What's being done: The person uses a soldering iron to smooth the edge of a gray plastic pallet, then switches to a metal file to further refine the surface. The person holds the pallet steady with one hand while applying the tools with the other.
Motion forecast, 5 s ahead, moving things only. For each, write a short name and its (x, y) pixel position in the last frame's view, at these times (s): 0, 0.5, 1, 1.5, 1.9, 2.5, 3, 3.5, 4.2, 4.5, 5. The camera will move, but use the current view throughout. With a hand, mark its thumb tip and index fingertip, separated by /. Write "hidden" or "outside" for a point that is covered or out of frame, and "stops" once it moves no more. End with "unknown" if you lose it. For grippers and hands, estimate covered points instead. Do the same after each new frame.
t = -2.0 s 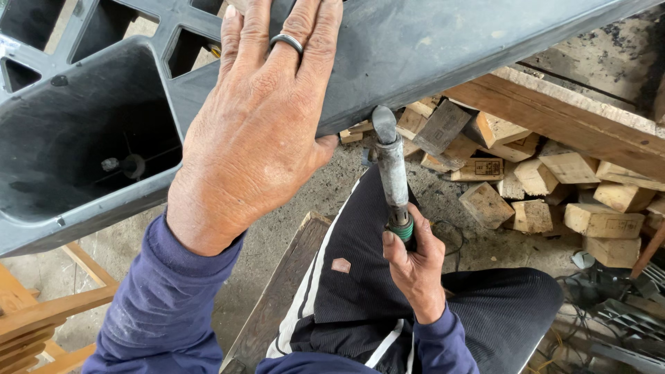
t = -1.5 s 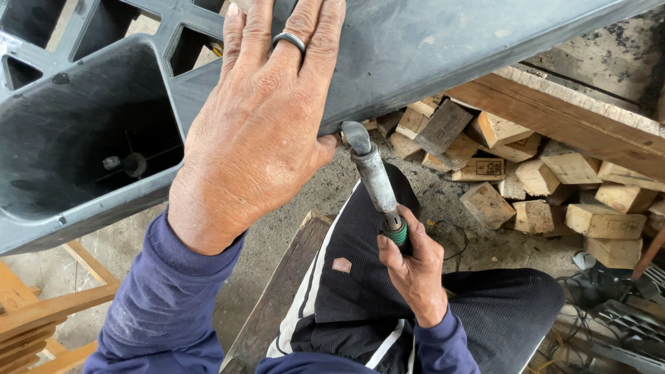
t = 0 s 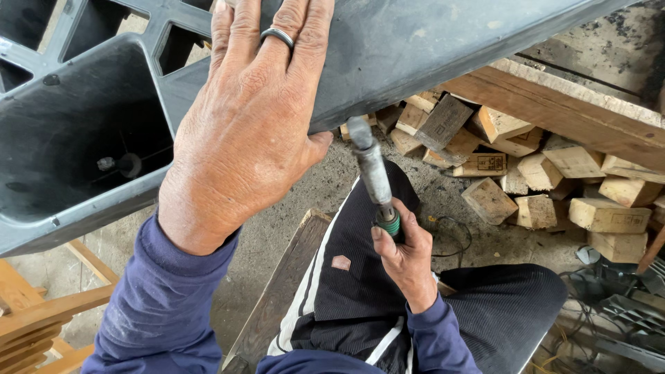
green-handled soldering iron: (379, 191) (404, 209) (426, 216) (431, 212) (434, 209) (451, 216) (456, 237) (535, 264) (519, 267) (513, 264) (475, 209)
gray plastic pallet: (193, 81) (192, 83) (200, 85) (168, 77) (193, 81) (221, 60) (251, 53) (336, 12) outside outside (492, 16)
left hand: (326, 130)/outside (369, 167)/outside (424, 101)/outside (318, 120)/(329, 64) (369, 66)/(436, 39) (407, 138)/(422, 116) (398, 192)/(405, 191) outside (459, 37)/outside (357, 61)/outside (450, 90)/outside
right hand: (374, 229)/(388, 199) (394, 241)/(406, 214) (412, 253)/(420, 226) (415, 247)/(422, 224) (418, 247)/(424, 226) (429, 246)/(440, 228) (427, 269)/(430, 249) (497, 295)/(505, 270) (487, 296)/(493, 272) (480, 294)/(490, 269) (449, 247)/(474, 223)

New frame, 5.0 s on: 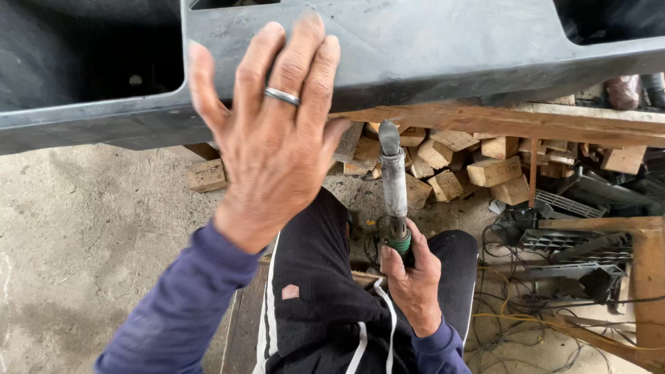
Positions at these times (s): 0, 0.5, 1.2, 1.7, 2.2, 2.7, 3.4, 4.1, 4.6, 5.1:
green-handled soldering iron: (396, 206) (392, 202) (387, 200) (387, 199) (388, 199) (380, 203) (393, 203) (388, 201) (385, 201) (387, 211)
gray plastic pallet: (348, 47) (358, 54) (356, 58) (358, 58) (355, 57) (352, 57) (355, 58) (348, 60) stops
left hand: (331, 117)/(324, 43) (327, 104)/(335, 52) (333, 106)/(333, 52) (332, 106)/(334, 52) (324, 100)/(328, 57) (321, 98)/(327, 55) (312, 104)/(327, 58) (317, 98)/(324, 59) (314, 104)/(325, 60) (319, 98)/(325, 60)
right hand: (385, 247)/(400, 219) (379, 238)/(397, 212) (369, 237)/(392, 211) (369, 235)/(393, 210) (370, 233)/(391, 207) (366, 240)/(382, 209) (377, 237)/(392, 210) (373, 235)/(394, 208) (373, 235)/(390, 207) (373, 240)/(390, 215)

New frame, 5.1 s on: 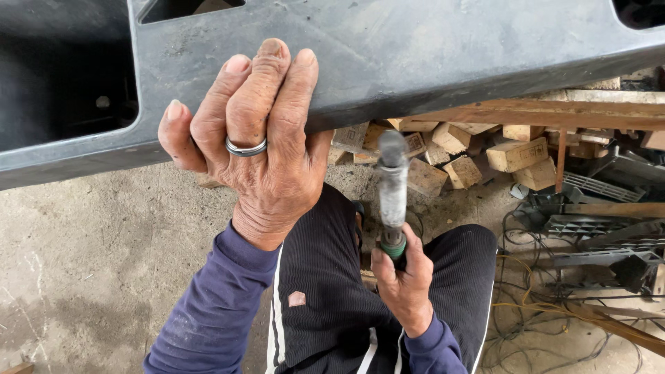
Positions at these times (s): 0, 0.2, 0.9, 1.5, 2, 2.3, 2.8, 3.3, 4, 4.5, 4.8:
green-handled soldering iron: (393, 213) (380, 207) (394, 202) (399, 202) (402, 202) (406, 199) (399, 211) (383, 205) (398, 247) (384, 258) (383, 224)
left hand: (308, 101)/(309, 58) (308, 101)/(309, 58) (308, 100)/(308, 56) (318, 102)/(305, 59) (323, 90)/(303, 58) (315, 100)/(302, 56) (304, 103)/(306, 59) (306, 102)/(306, 59) (297, 109)/(306, 56) (310, 110)/(303, 55) (305, 105)/(303, 58)
right hand: (378, 245)/(396, 218) (370, 243)/(386, 215) (375, 243)/(398, 212) (377, 246)/(395, 214) (377, 248)/(395, 214) (379, 247)/(396, 213) (379, 245)/(396, 217) (370, 244)/(384, 215) (428, 299)/(416, 341) (409, 312)/(356, 315) (375, 262)/(382, 231)

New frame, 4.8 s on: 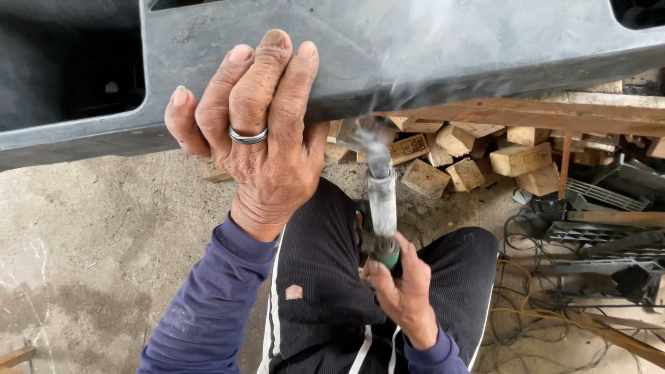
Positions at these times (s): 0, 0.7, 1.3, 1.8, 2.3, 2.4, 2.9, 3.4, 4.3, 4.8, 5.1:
green-handled soldering iron: (384, 223) (391, 205) (394, 206) (425, 232) (396, 231) (397, 228) (402, 226) (407, 226) (413, 230) (407, 226) (398, 223)
gray plastic pallet: (345, 46) (340, 49) (340, 50) (349, 37) (353, 34) (356, 28) (347, 30) (347, 30) (347, 30) (359, 12) outside
left hand: (310, 102)/(308, 54) (308, 99)/(308, 61) (323, 102)/(305, 64) (395, 127)/(324, 55) (389, 127)/(329, 32) (389, 116)/(337, 30) (308, 196)/(321, 209) (366, 145)/(382, 156) (423, 211)/(408, 190) (387, 124)/(471, 90) (613, 57)/outside
right hand: (376, 260)/(383, 230) (378, 241)/(399, 215) (386, 248)/(405, 219) (403, 272)/(407, 245) (389, 267)/(389, 247) (389, 267)/(389, 246) (393, 263)/(391, 246) (396, 261)/(395, 245) (402, 261)/(397, 247) (395, 259)/(391, 246) (388, 257)/(386, 243)

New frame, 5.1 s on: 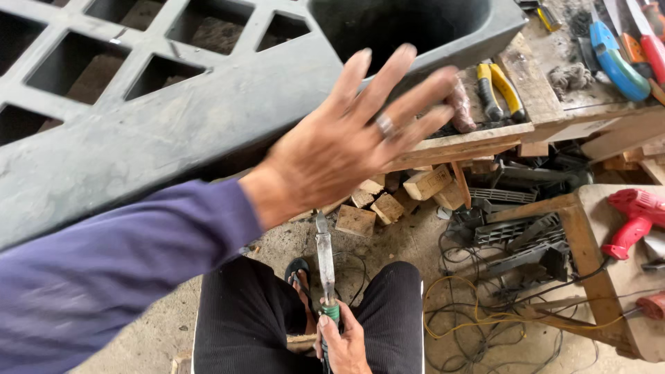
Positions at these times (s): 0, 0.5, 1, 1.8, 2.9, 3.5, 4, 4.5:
green-handled soldering iron: (327, 278) (341, 298) (336, 280) (329, 254) (312, 260) (301, 268) (308, 264) (320, 272)
gray plastic pallet: (197, 104) (229, 117) (155, 188) outside (82, 233) (70, 248) (31, 243) outside
left hand: (389, 127)/(450, 101) (470, 142)/(420, 142) (261, 348)/(251, 357) outside outside (52, 373)/outside (107, 323)/(40, 273) (139, 296)/(118, 232)
right hand: (324, 316)/(322, 302) (337, 304)/(335, 300) (338, 300)/(338, 300) (329, 281)/(328, 276) (313, 285)/(312, 284) (300, 291)/(298, 286) (306, 295)/(303, 287) (314, 306)/(311, 290)

